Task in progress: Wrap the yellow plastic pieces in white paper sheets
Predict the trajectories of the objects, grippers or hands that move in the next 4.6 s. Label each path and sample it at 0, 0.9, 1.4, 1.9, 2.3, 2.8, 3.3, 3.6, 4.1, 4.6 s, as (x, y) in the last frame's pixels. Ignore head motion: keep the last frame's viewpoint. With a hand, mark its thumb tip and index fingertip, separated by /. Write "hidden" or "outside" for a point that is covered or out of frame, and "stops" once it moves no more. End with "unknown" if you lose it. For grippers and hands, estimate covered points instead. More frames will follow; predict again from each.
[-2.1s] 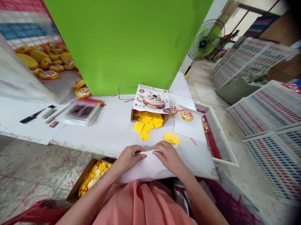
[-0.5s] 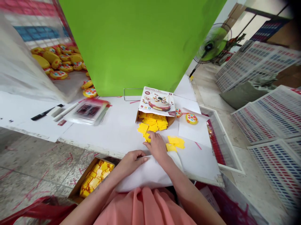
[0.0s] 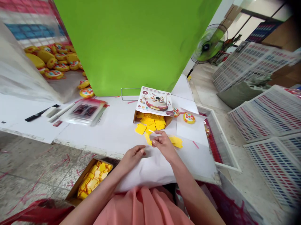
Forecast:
flat yellow plastic piece: (149, 140) (146, 148) (147, 151) (145, 152) (146, 152) (145, 151) (149, 150) (164, 146) (165, 143) (165, 143)
left hand: (146, 150)/(147, 148) (148, 149)/(148, 147) (149, 152)/(149, 148) (148, 152)/(148, 148) (147, 149)/(149, 148) (145, 147)/(147, 147) (147, 148)/(150, 147) (147, 151)/(149, 147) (145, 148)/(150, 147) (147, 164)/(148, 157)
right hand: (153, 141)/(154, 133) (154, 146)/(156, 135) (152, 145)/(151, 147) (150, 145)/(150, 146) (150, 144)/(149, 146) (149, 144)/(149, 144) (150, 144)/(150, 136) (169, 138)/(168, 132) (156, 158)/(150, 152) (163, 157)/(158, 154)

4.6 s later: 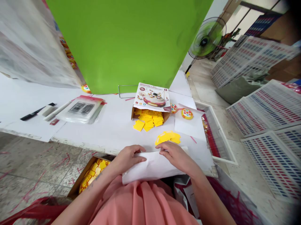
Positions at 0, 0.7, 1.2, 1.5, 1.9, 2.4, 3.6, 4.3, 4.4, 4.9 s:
glossy white paper sheet: (151, 166) (150, 164) (148, 165) (145, 167) (143, 166) (148, 167) (148, 167) (148, 167) (148, 167) (156, 168)
flat yellow plastic piece: (139, 125) (139, 125) (139, 125) (137, 126) (136, 133) (143, 144) (146, 146) (145, 147) (146, 147) (163, 140)
left hand: (145, 159)/(146, 152) (142, 151)/(143, 155) (141, 153)/(142, 155) (140, 153)/(140, 158) (134, 146)/(134, 140) (142, 145)/(143, 142) (144, 144)/(146, 144) (143, 144)/(144, 146) (144, 144)/(145, 146) (147, 147)/(147, 143)
right hand: (161, 152)/(155, 149) (152, 150)/(151, 151) (149, 140)/(147, 137) (139, 131)/(137, 118) (144, 136)/(136, 125) (154, 140)/(150, 129) (151, 140)/(150, 141) (149, 141)/(150, 140) (151, 141)/(152, 135) (168, 135)/(165, 132)

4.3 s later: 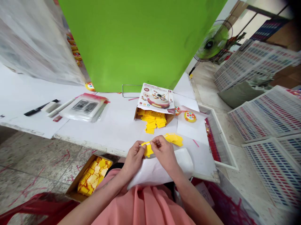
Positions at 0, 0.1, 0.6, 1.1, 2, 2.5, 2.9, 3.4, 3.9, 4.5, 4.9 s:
glossy white paper sheet: (154, 171) (154, 171) (161, 171) (166, 173) (176, 186) (146, 217) (117, 224) (148, 184) (144, 181) (145, 182) (145, 176)
flat yellow plastic piece: (148, 149) (149, 149) (166, 142) (164, 141) (180, 140) (112, 170) hidden hidden hidden hidden hidden
small stack of yellow plastic pieces: (176, 140) (176, 140) (176, 140) (177, 134) (190, 140) (90, 199) hidden hidden hidden hidden hidden
left hand: (147, 146)/(147, 147) (147, 146)/(148, 147) (150, 148)/(150, 145) (157, 154)/(157, 152) (160, 167)/(161, 171) (157, 221)/(159, 220) (130, 203)/(134, 202) (126, 159)/(126, 160) (123, 157)/(127, 159) (135, 172)/(140, 159) (131, 166)/(130, 161)
right hand: (153, 143)/(154, 141) (154, 142)/(155, 137) (171, 138)/(169, 134) (162, 147)/(170, 131) (180, 140)/(178, 132) (114, 168)/(112, 159) (93, 170)/(96, 165) (188, 161)/(174, 157) (153, 179)/(150, 171) (161, 165)/(157, 154) (164, 159)/(162, 150)

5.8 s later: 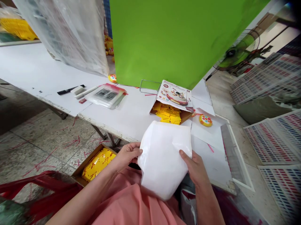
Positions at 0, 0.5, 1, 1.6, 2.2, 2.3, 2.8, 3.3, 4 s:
left hand: (143, 150)/(146, 145) (144, 151)/(145, 147) (145, 152)/(146, 146) (148, 153)/(147, 143) stops

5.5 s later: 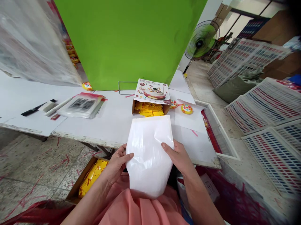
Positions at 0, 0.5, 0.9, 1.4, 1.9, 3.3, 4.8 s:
left hand: (134, 155)/(133, 145) (134, 154)/(133, 145) (135, 154)/(134, 144) (135, 154)/(133, 145) (134, 154)/(133, 144) (135, 154)/(133, 145) (130, 152)/(127, 141)
right hand: (164, 144)/(159, 139) (164, 144)/(159, 139) (164, 144)/(160, 140) (164, 144)/(160, 140) (164, 144)/(160, 140) (167, 141)/(160, 141) (168, 139)/(159, 144)

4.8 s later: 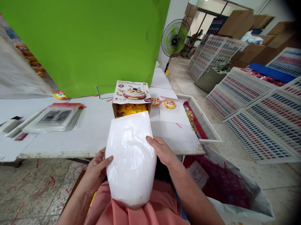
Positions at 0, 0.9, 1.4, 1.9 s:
right hand: (148, 137)/(142, 144) (146, 137)/(141, 144) (148, 135)/(143, 144) (154, 135)/(147, 140)

